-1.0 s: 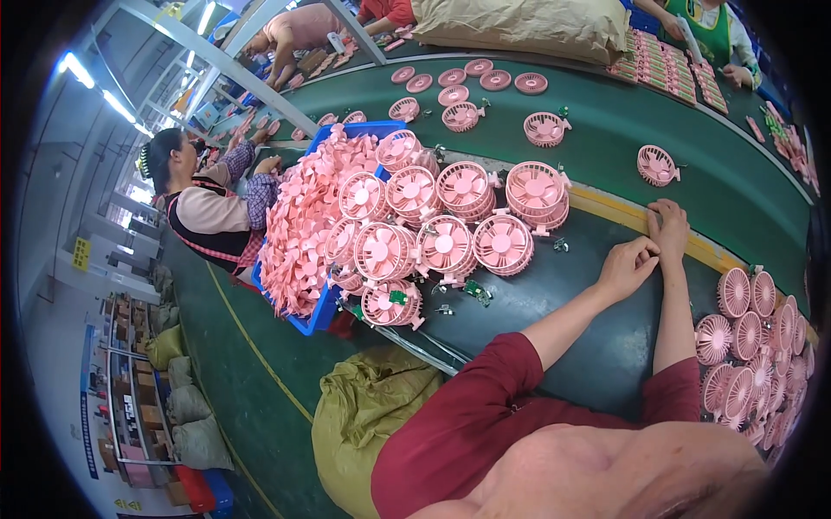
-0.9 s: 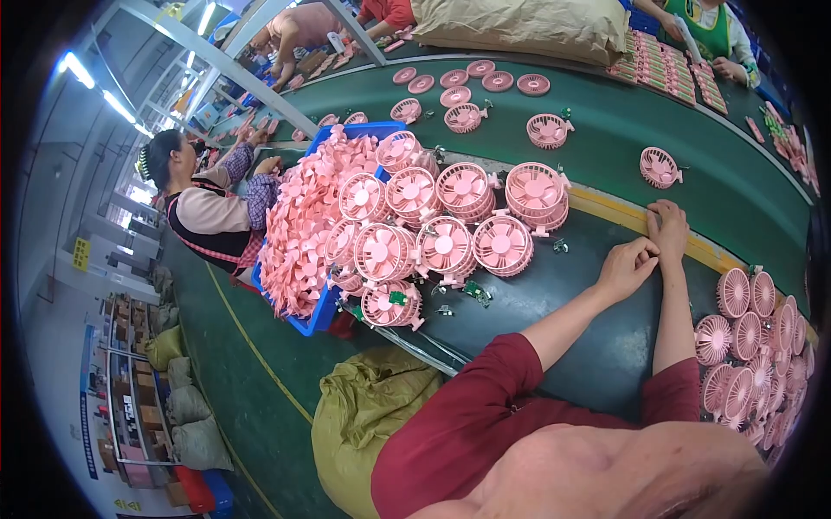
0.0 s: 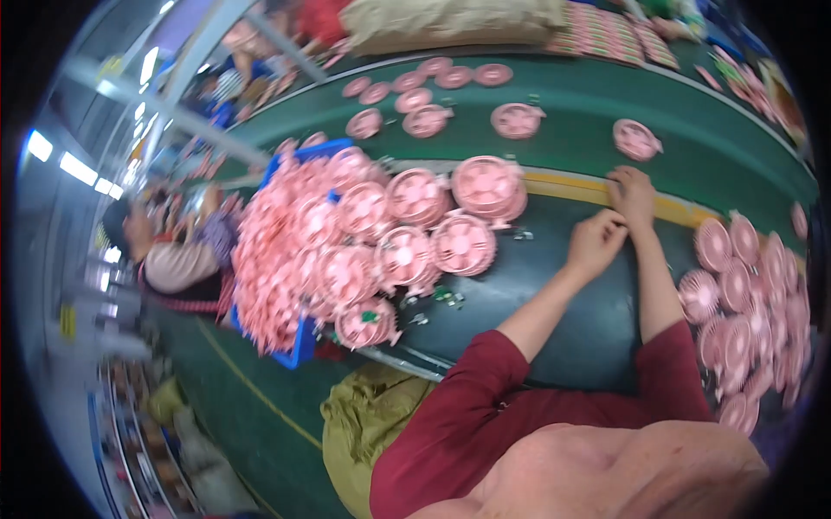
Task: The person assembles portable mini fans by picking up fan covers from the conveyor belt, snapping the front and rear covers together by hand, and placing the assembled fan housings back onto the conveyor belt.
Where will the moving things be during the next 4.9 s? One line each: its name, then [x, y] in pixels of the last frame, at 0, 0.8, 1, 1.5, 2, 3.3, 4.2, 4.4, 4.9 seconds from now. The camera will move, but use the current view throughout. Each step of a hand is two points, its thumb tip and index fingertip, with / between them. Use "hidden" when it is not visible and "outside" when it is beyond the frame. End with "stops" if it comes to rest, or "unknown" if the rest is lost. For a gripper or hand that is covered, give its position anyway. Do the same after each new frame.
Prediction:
pink fan housing with blades: [635, 139] [649, 142] [639, 137] [553, 117] [561, 115] [406, 189] [400, 183] stops
round pink fan grille cover: [492, 74] [492, 74] [492, 74] [492, 74] [492, 74] [492, 74] [560, 91] [541, 114] [548, 124]
left hand: [621, 230]/[619, 221] [618, 230]/[617, 220] [619, 229]/[618, 219] [613, 227]/[610, 218] [617, 227]/[615, 218] [623, 239]/[617, 213] [613, 231]/[613, 223] [606, 221]/[605, 213] [573, 186]/[572, 175]
right hand: [610, 184]/[611, 177] [631, 148]/[648, 129] [622, 138]/[633, 122] [547, 138]/[546, 110] [559, 136]/[550, 104] [425, 214]/[392, 173] [558, 87]/[563, 86] [538, 109]/[538, 94] [543, 138]/[547, 108]

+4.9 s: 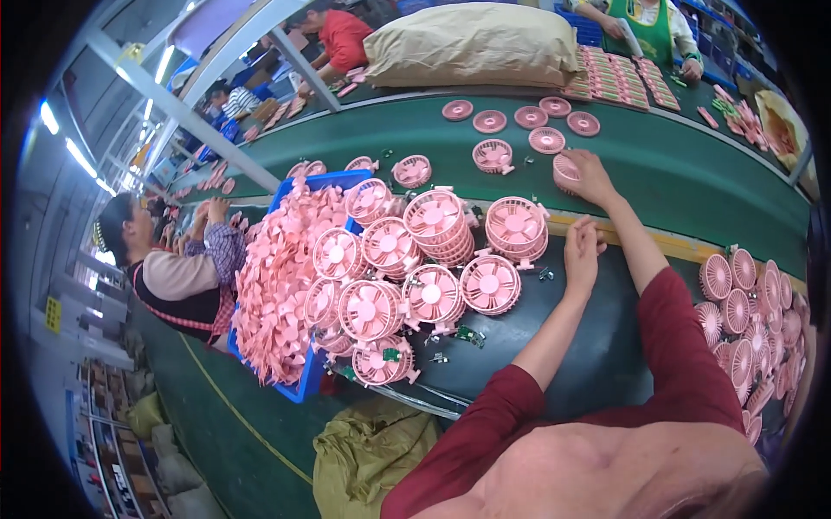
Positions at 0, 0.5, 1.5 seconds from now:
pink fan housing with blades: [567, 176] [546, 288] [658, 238]
round pink fan grille cover: [569, 167] [582, 237] [597, 231]
left hand: [588, 227]/[586, 217] [557, 215]/[576, 208] [565, 226]/[563, 215]
right hand: [558, 181]/[562, 151] [572, 257]/[573, 214] [570, 234]/[574, 213]

